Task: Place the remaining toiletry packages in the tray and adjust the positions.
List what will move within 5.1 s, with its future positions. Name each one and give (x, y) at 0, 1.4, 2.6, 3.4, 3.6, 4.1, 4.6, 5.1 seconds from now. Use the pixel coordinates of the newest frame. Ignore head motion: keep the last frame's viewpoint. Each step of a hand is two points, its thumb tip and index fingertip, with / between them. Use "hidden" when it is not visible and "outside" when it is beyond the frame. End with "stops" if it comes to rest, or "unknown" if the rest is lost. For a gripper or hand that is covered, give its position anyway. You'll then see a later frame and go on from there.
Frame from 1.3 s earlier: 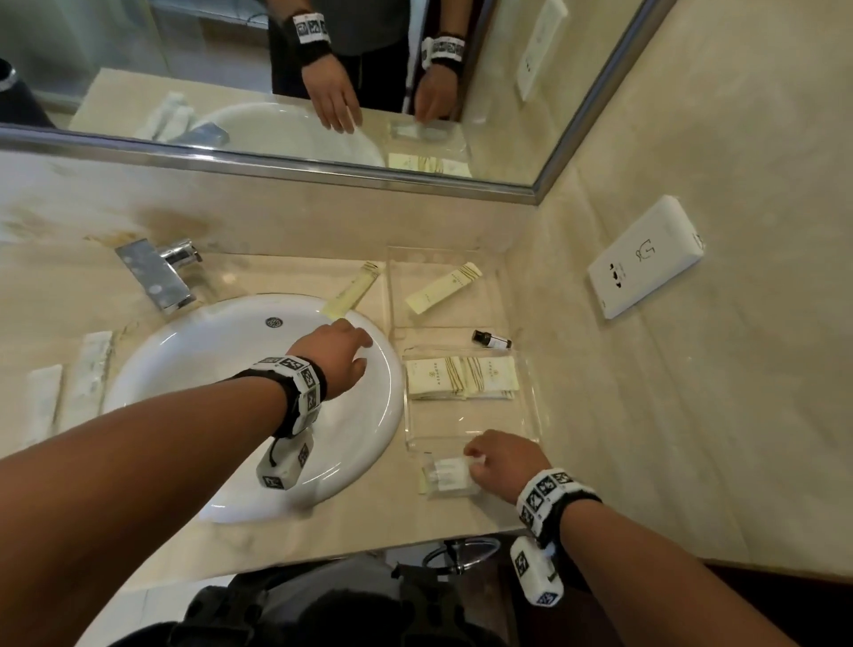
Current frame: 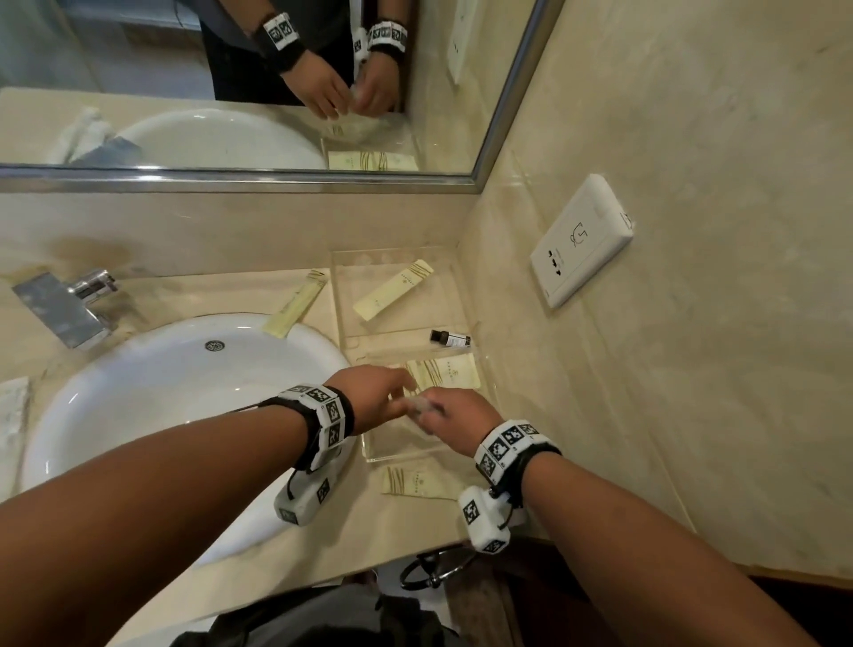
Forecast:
clear vanity kit packet with pink file: (421, 403) (439, 373) hidden hidden hidden hidden (448, 373) (448, 373)
long pale yellow packet: (296, 304) (296, 304) (296, 304) (306, 289) (306, 286) (300, 293) (359, 306) (396, 367)
long pale yellow packet: (393, 289) (393, 289) (393, 289) (385, 276) (379, 279) (365, 291) (384, 409) (401, 438)
left hand: (419, 400)/(412, 387) (404, 411)/(427, 387) (298, 363)/(303, 336) (277, 320)/(290, 299) (280, 315)/(288, 295) (272, 316)/(272, 309) (324, 319)/(325, 317) (358, 370)/(361, 371)
right hand: (413, 413)/(425, 422) (445, 378)/(445, 364) (387, 346)/(384, 321) (398, 307)/(379, 283) (398, 303)/(384, 287) (387, 299)/(386, 302) (399, 406)/(403, 410) (430, 428)/(410, 429)

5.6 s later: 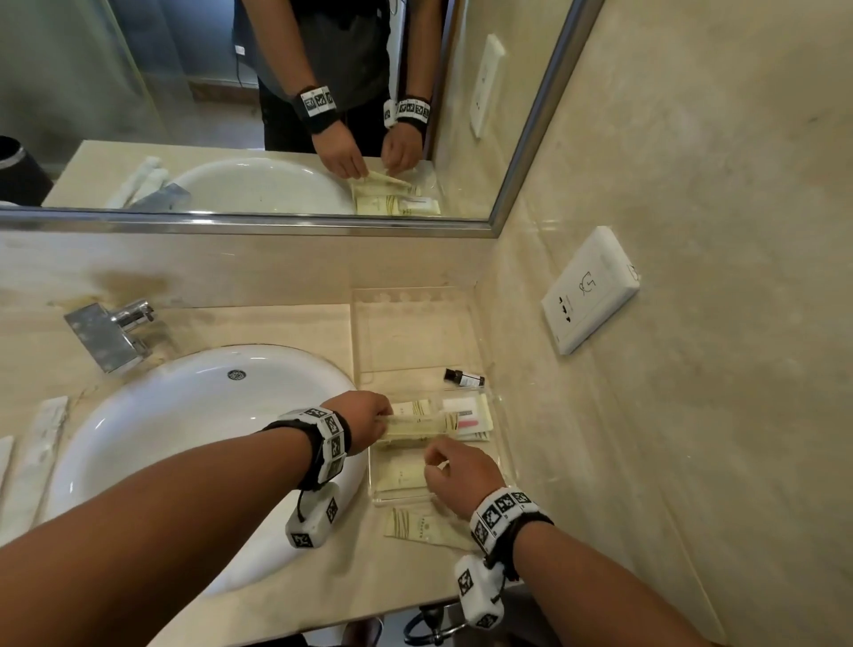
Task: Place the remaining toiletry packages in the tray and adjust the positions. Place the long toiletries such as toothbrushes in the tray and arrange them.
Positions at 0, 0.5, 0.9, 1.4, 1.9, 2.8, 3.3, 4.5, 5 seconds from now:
long pale yellow packet: (418, 426) (440, 444) (439, 453) (424, 456) (434, 454) (436, 453) hidden hidden hidden
pale yellow striped packet: (429, 528) (429, 528) (429, 528) (429, 528) (429, 528) (410, 541) (423, 473) (411, 464) (411, 464)
left hand: (381, 420)/(387, 418) (397, 443)/(411, 442) (401, 450)/(410, 448) (396, 495)/(388, 479) (399, 483)/(396, 470) (386, 464)/(400, 454) (383, 459)/(399, 450) (352, 436)/(364, 418) (237, 466)/(241, 463)
right hand: (430, 468)/(426, 464) (450, 458)/(443, 451) (446, 468)/(439, 463) (452, 472)/(451, 467) (449, 476)/(444, 478) (433, 527)/(428, 522) (448, 464)/(439, 464) (444, 441)/(431, 434) (307, 450)/(292, 441)

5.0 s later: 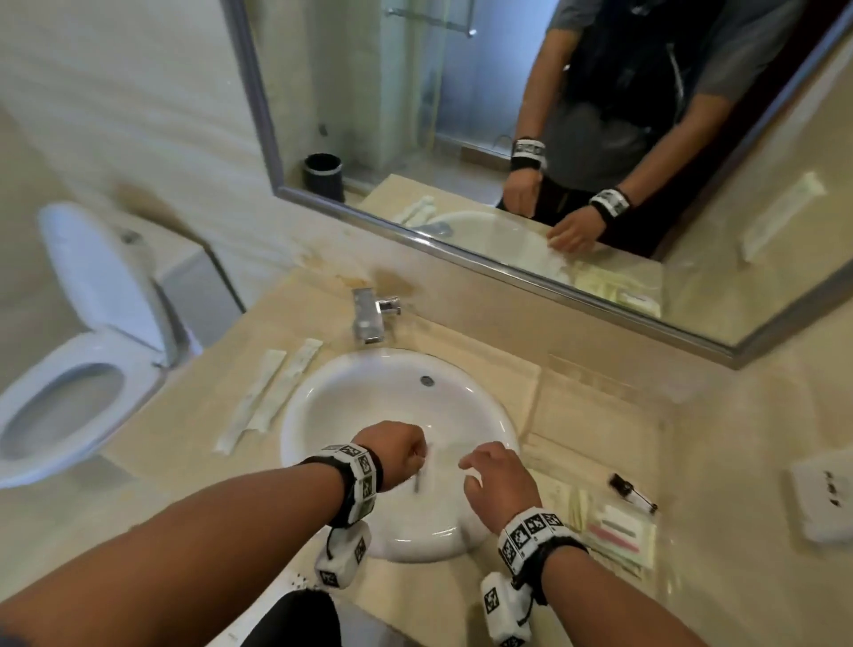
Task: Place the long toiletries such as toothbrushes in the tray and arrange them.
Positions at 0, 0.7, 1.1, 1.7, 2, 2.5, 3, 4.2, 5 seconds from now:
long white toothbrush packet: (285, 384) (285, 384) (285, 384) (285, 384) (285, 384) (290, 376) (292, 374) (446, 390) (563, 476)
long white toothbrush packet: (251, 400) (251, 400) (251, 400) (251, 400) (251, 400) (273, 365) (279, 374) (423, 386) (542, 468)
razor in translucent wrapper: (426, 467) (426, 467) (426, 467) (426, 467) (411, 453) (417, 457) (412, 457) (448, 437) (531, 528)
left hand: (420, 456)/(421, 455) (256, 409)/(263, 411) (261, 384)/(266, 386) (246, 363)/(246, 373) (268, 386)/(260, 370) (278, 405)/(270, 368) (272, 401)/(267, 396) (410, 409)/(419, 407) (535, 496)/(532, 487)
right hand: (471, 475)/(460, 459) (433, 455)/(423, 433) (428, 471)/(426, 450) (405, 465)/(406, 462) (396, 463)/(401, 450) (394, 486)/(396, 467) (402, 474)/(410, 468) (441, 461)/(446, 450) (537, 533)/(535, 534)

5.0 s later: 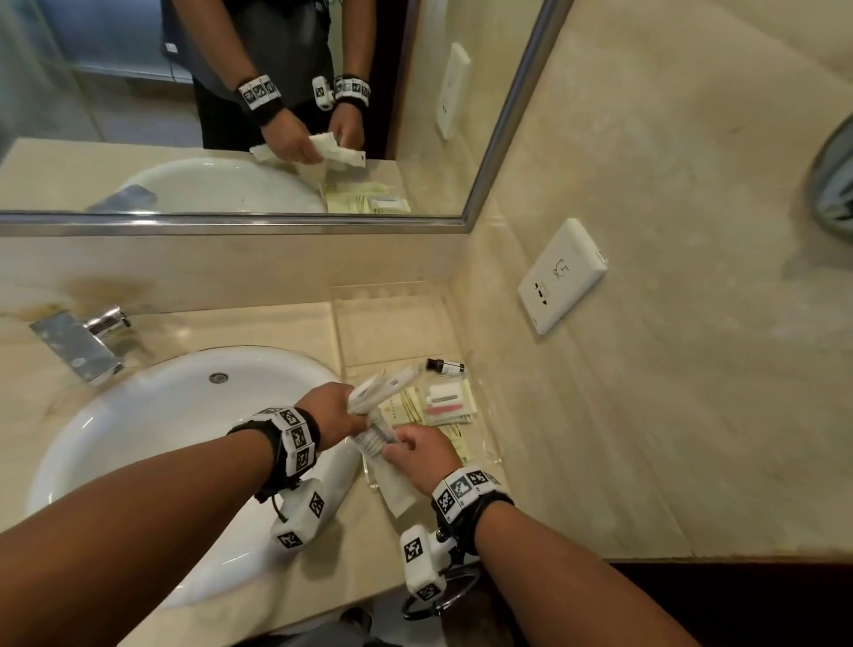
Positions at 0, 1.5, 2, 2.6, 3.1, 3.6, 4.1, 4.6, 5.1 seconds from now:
long white toothbrush packet: (384, 391) (423, 374) (431, 373) (425, 371) (448, 369) (447, 376) (443, 375) (441, 378) (431, 365)
long white toothbrush packet: (363, 396) (410, 366) (415, 367) (418, 367) (441, 365) (440, 370) (439, 368) (438, 371) (430, 360)
razor in translucent wrapper: (381, 447) (451, 406) (444, 414) (470, 405) (477, 397) (476, 385) (473, 381) hidden hidden
left hand: (369, 422)/(363, 416) (412, 408)/(405, 398) (409, 399)/(412, 387) (413, 395)/(408, 389) (437, 396)/(437, 391) (432, 404)/(435, 396) (430, 404)/(436, 395) (430, 408)/(435, 396) (427, 391)/(424, 394)
right hand: (384, 450)/(384, 451) (433, 420)/(430, 424) (473, 389)/(442, 415) (488, 425)/(486, 412) (481, 432)/(479, 410) (463, 425)/(475, 391) (461, 418)/(473, 384) (458, 429)/(462, 388) (461, 429)/(463, 394)

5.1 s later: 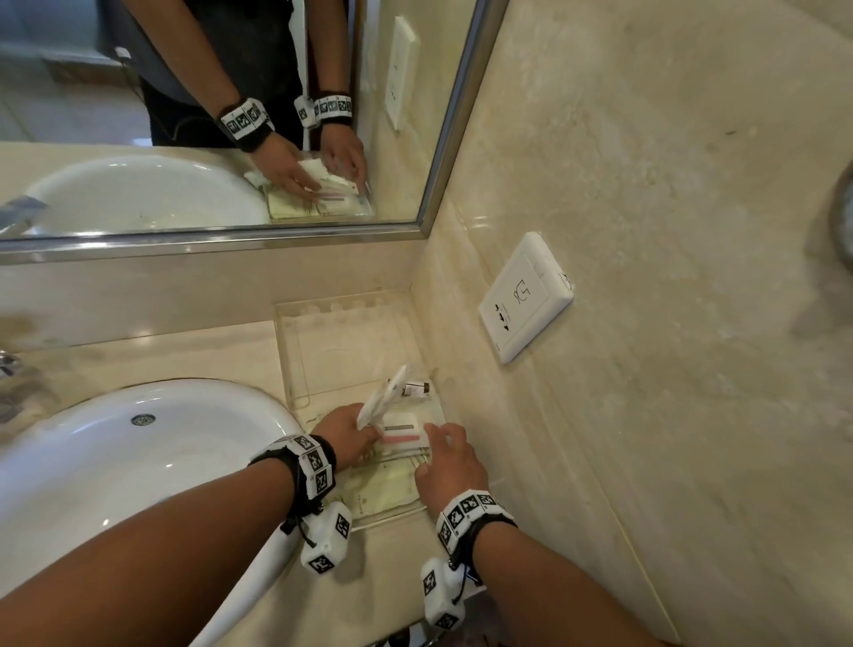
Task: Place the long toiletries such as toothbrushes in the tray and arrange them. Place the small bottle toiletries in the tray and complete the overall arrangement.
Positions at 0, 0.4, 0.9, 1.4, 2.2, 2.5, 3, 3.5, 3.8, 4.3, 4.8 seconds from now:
long white toothbrush packet: (382, 402) (369, 414) (374, 454) (393, 464) (389, 490) (384, 490) (380, 500) (359, 509) stops
long white toothbrush packet: (369, 412) (350, 427) (356, 421) (347, 449) (346, 466) (344, 469) (350, 479) (358, 449) (371, 449) (380, 478) (379, 493)
left hand: (381, 427)/(379, 430) (377, 442)/(360, 451) (372, 418)/(365, 438) (365, 465)/(340, 475) (349, 490)/(342, 488) (336, 493)/(332, 491) (340, 503)/(335, 505) (347, 471)/(346, 472) (373, 468)/(368, 465) (338, 485)/(341, 477) (342, 485)/(347, 486)
right hand: (424, 464)/(426, 423) (390, 397)/(396, 382) (415, 426)/(412, 424) (443, 454)/(437, 443) (436, 464)/(434, 452) (425, 472)/(424, 464) (432, 483)/(425, 475) (389, 438)/(392, 440) (387, 429)/(385, 437) (434, 448)/(425, 461) (425, 468)/(414, 472)

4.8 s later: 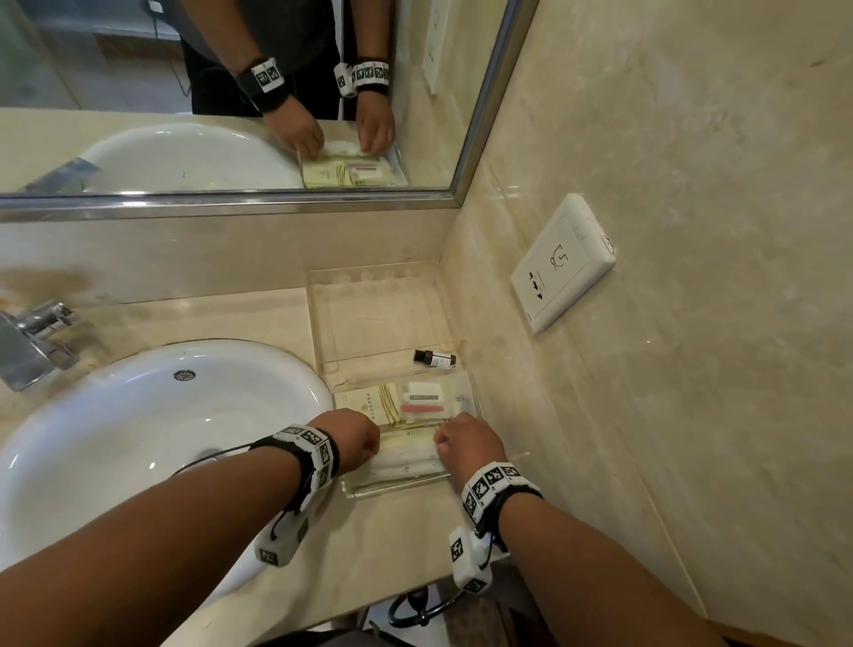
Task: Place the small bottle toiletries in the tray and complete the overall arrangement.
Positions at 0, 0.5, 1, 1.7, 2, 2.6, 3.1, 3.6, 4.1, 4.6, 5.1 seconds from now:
long white toothbrush packet: (404, 455) (399, 454) (377, 448) (377, 448) (377, 448) (377, 448) hidden hidden hidden hidden hidden
small dark bottle with white label: (435, 359) (435, 359) (427, 354) (426, 355) (424, 364) (423, 363) (379, 446) (369, 447) (398, 437) (398, 437) hidden
left hand: (368, 447)/(372, 449) (364, 450)/(370, 450) (374, 372)/(375, 371) (370, 392)/(376, 389) (372, 417)/(380, 413) (356, 425)/(366, 411) (347, 411)/(359, 402) (345, 427)/(356, 416) (397, 441)/(386, 407) (399, 450)/(392, 407) (409, 439)/(396, 401)
right hand: (449, 437)/(438, 440) (434, 425)/(430, 423) (436, 356)/(438, 358) (424, 359)/(435, 352) (412, 362)/(434, 356) (409, 362)/(424, 348) (366, 450)/(390, 423) (354, 454)/(386, 433) (412, 407)/(421, 393) (411, 416)/(408, 394) (416, 428)/(415, 394)

